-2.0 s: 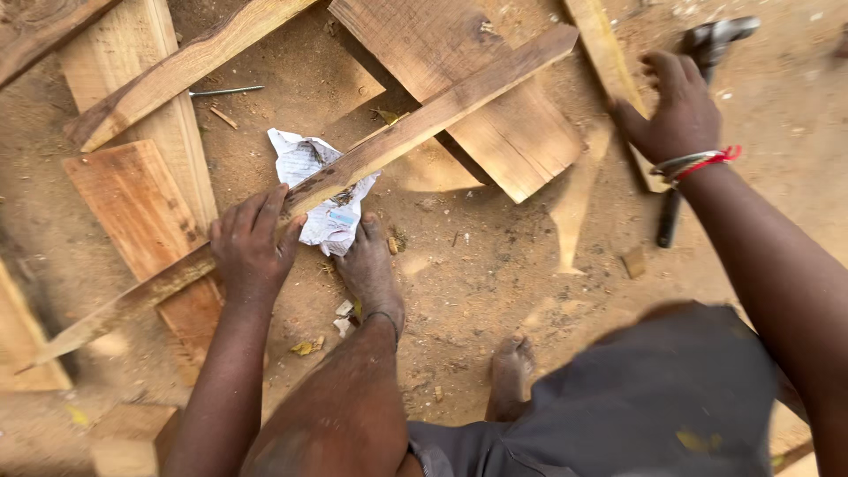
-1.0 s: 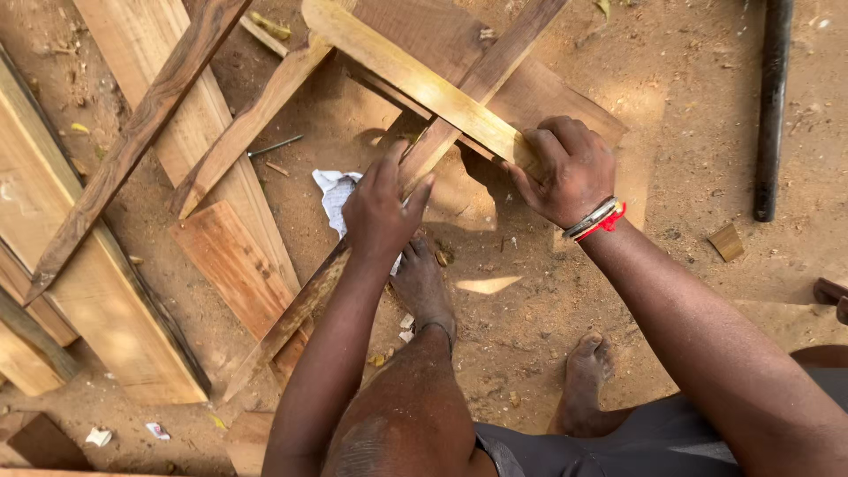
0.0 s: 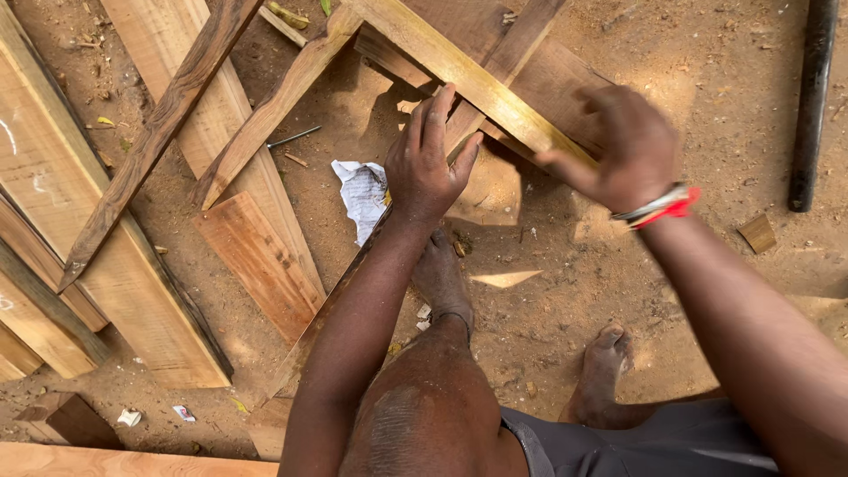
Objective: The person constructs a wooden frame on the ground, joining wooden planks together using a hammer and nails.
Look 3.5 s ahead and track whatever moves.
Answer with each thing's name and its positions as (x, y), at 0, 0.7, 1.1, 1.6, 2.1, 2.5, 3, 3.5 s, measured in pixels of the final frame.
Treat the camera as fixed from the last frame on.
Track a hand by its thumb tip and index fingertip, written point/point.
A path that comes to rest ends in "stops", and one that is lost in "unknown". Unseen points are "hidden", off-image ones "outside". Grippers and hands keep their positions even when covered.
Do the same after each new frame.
long pointed brown wooden strip: (450, 135) (435, 149) (433, 154) (431, 153) (431, 155) stops
left hand: (476, 134)/(443, 83) (440, 103)/(427, 107) (450, 95)/(430, 108) stops
right hand: (550, 147)/(590, 96) (630, 182)/(625, 171) (626, 179)/(624, 169) (621, 178)/(616, 170) (616, 181)/(615, 170) stops

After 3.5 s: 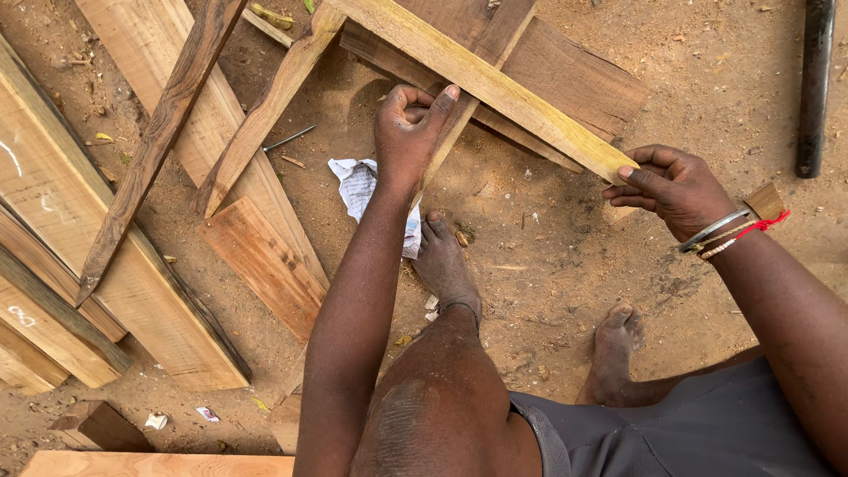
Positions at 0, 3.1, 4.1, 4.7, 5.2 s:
long pointed brown wooden strip: (436, 156) (370, 204) stops
yellow wooden slat with rounded ends: (474, 77) (508, 96) stops
hammer with dark metal handle: (815, 73) hidden (846, 27) (829, 51) outside
left hand: (453, 92)/(433, 106) (381, 187)/(375, 176) (450, 154)/(450, 150) (441, 111)/(442, 109) (474, 83)/(464, 75)

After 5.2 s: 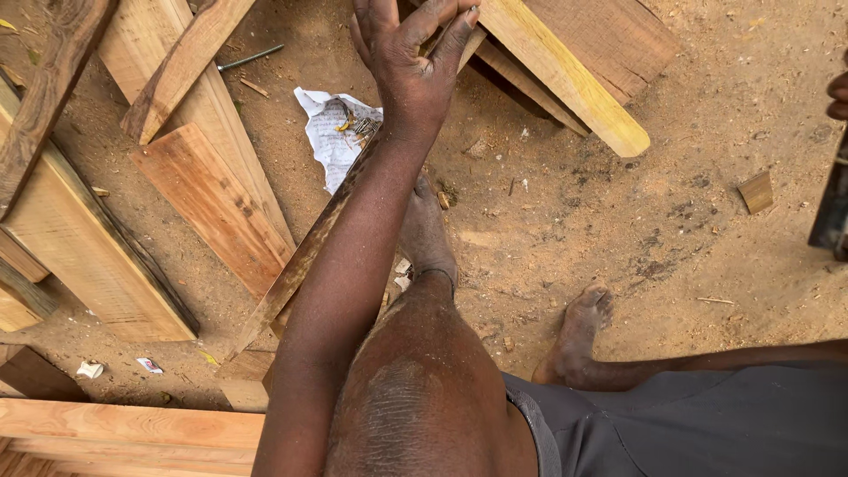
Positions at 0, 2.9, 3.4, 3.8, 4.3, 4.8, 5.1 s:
yellow wooden slat with rounded ends: (530, 40) hidden hidden hidden (490, 34) stops
hammer with dark metal handle: (835, 186) (590, 135) (569, 125) (545, 102) (541, 81) (580, 68) (552, 71)
right hand: (814, 53)/(819, 54) (598, 180)/(626, 131) (579, 170)/(605, 124) (563, 147)/(579, 96) (558, 135)/(577, 81) (596, 141)/(609, 91) (579, 128)/(596, 76)

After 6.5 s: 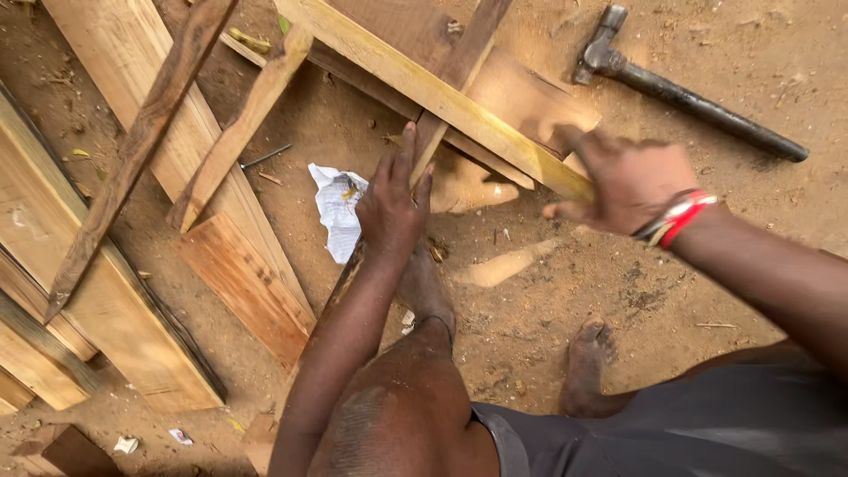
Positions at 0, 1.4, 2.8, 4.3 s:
long pointed brown wooden strip: (419, 159) (397, 177) (397, 177) hidden
yellow wooden slat with rounded ends: (435, 95) (444, 101) (444, 101) (469, 110)
hammer with dark metal handle: (682, 99) hidden (676, 86) (529, 133)
left hand: (431, 169)/(406, 126) (356, 211)/(352, 202) (427, 206)/(427, 198) (453, 96)/(445, 86)

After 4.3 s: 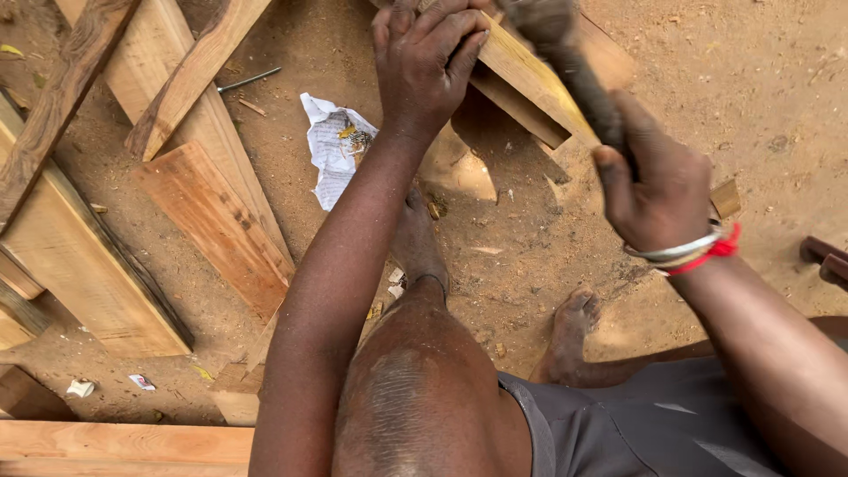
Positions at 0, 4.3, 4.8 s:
yellow wooden slat with rounded ends: (506, 56) hidden (563, 40)
hammer with dark metal handle: (590, 95) (615, 110) hidden

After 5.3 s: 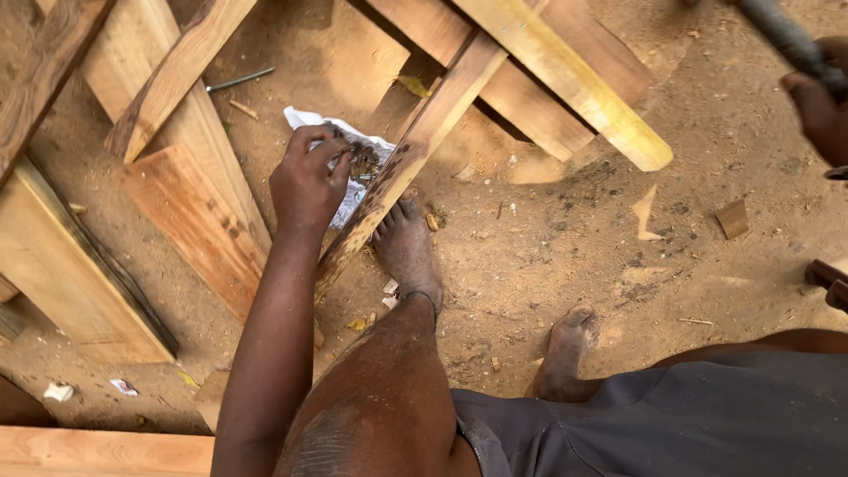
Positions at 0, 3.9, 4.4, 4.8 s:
yellow wooden slat with rounded ends: (543, 50) (506, 63) (495, 55) (501, 53)
hammer with dark metal handle: hidden (752, 147) (699, 150) (632, 138)
left hand: (346, 160)/(342, 148) (458, 19)/outside (457, 19)/outside (456, 14)/outside

